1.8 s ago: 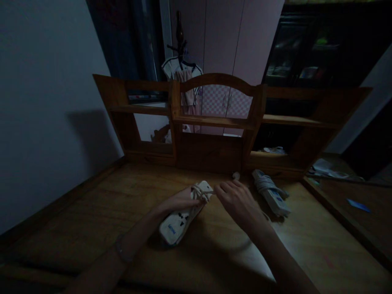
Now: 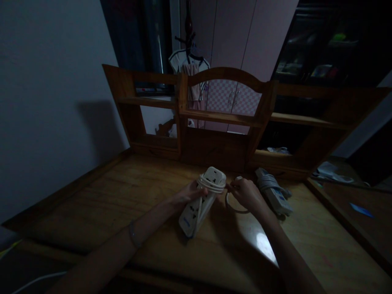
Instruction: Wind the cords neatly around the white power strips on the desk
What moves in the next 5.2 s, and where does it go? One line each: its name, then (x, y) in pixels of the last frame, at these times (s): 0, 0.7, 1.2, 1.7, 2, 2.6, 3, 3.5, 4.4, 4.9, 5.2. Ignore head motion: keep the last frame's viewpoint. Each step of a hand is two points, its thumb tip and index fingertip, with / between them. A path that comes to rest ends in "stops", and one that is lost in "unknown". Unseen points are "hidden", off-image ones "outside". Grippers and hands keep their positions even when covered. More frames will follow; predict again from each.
white power strip with cord: (202, 203) (200, 200) (198, 189) (196, 172) (196, 170) (207, 169) (207, 170) (208, 176) (209, 181) (205, 191) (206, 192)
left hand: (209, 192)/(218, 186) (211, 182)/(211, 184) (207, 175)/(206, 174) (203, 174)/(194, 162) (205, 176)/(193, 162) (207, 185)/(204, 171) (204, 185)/(198, 168) (204, 191)/(202, 171) (203, 194)/(206, 171) (210, 205)/(209, 180) (209, 202)/(213, 180)
right hand: (228, 185)/(231, 192) (225, 185)/(229, 193) (225, 181)/(227, 185) (221, 185)/(220, 183) (221, 185)/(218, 182) (223, 183)/(222, 184) (225, 185)/(223, 186) (224, 190)/(222, 193) (226, 192)/(228, 192) (223, 195)/(222, 197) (225, 193)/(225, 195)

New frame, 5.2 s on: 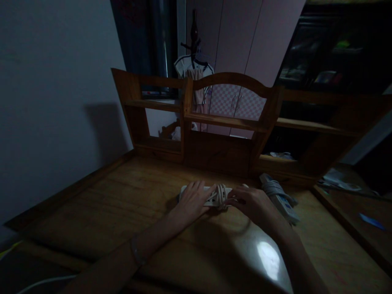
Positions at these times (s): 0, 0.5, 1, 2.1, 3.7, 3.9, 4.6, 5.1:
white power strip with cord: (209, 197) (213, 204) (219, 210) (205, 174) (205, 193) (208, 193) (211, 193) (203, 180)
left hand: (212, 207)/(217, 185) (221, 213)/(219, 190) (219, 219)/(229, 196) (211, 188)/(199, 164) (210, 181)/(213, 194) unknown
right hand: (229, 199)/(229, 201) (225, 198)/(226, 195) (231, 201)/(231, 197) (235, 183)/(227, 190) (224, 195)/(226, 203) (222, 197)/(217, 188) (227, 188)/(230, 185) (229, 191)/(224, 177)

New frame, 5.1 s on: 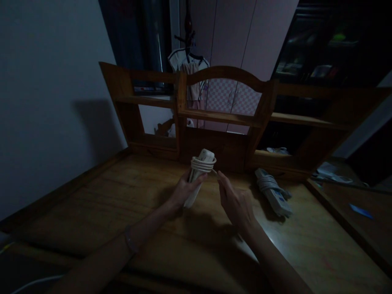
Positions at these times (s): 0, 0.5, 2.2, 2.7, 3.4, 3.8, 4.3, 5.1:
white power strip with cord: (198, 176) (202, 173) (206, 187) (210, 207) (216, 207) (214, 202) (216, 202) (213, 185)
left hand: (205, 175)/(204, 169) (207, 182)/(199, 170) (207, 197)/(205, 176) (219, 218)/(212, 197) (220, 220)/(223, 191) (221, 217)/(218, 185) (220, 216)/(219, 183) (216, 200)/(211, 172)
right hand: (224, 186)/(219, 173) (218, 192)/(215, 191) (206, 198)/(205, 197) (218, 190)/(222, 195) (222, 186)/(219, 185) (225, 179)/(221, 183) (226, 177)/(220, 181) (241, 174)/(235, 167)

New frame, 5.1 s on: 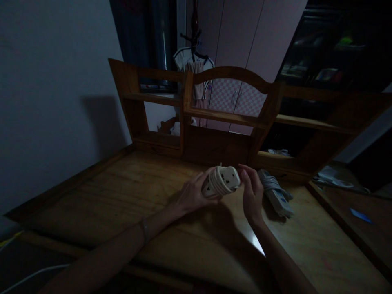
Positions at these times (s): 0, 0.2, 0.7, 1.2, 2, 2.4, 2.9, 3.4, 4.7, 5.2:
white power strip with cord: (217, 183) (200, 176) (206, 187) (210, 196) (217, 197) (219, 197) (216, 205) (216, 205) (215, 210) (217, 209)
left hand: (219, 198)/(216, 170) (199, 169)/(210, 180) (200, 172)/(215, 190) (205, 178)/(219, 205) (209, 180)/(221, 192) (212, 179)/(215, 178) (214, 185)/(215, 172) (209, 175)/(208, 162) (210, 178)/(217, 178) (213, 181)/(220, 184)
right hand: (245, 174)/(240, 166) (250, 174)/(246, 168) (215, 185)/(211, 184) (218, 187)/(219, 175) (220, 187)/(223, 175) unknown

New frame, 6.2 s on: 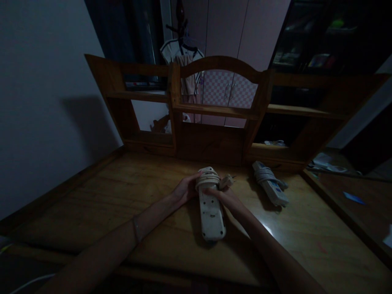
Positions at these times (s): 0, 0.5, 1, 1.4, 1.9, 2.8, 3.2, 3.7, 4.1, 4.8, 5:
right hand: (208, 189)/(207, 179) (207, 189)/(209, 176) (210, 183)/(209, 177) (213, 182)/(210, 180) (221, 181)/(213, 172) (219, 174)/(215, 173) (219, 174)/(215, 172) (218, 174)/(219, 165) (215, 176)/(219, 171) (212, 186)/(216, 170) (211, 187)/(216, 169)

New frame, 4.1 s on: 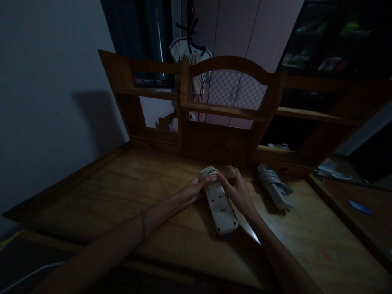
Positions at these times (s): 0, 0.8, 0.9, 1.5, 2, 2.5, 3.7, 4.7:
right hand: (221, 176)/(224, 171) (217, 186)/(222, 170) stops

